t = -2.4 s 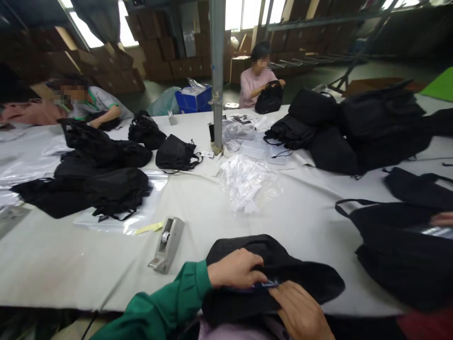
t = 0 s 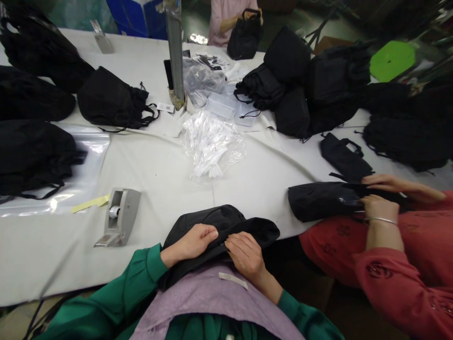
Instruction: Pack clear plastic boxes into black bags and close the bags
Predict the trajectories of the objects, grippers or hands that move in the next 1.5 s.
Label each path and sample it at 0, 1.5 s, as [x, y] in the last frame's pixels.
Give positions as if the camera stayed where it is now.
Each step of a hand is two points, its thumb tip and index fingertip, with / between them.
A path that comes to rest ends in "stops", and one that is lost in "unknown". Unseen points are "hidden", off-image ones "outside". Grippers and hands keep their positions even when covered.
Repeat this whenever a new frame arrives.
left hand: [220, 232]/[209, 241] [153, 247]/[163, 255]
right hand: [229, 246]/[224, 245] [268, 217]/[263, 217]

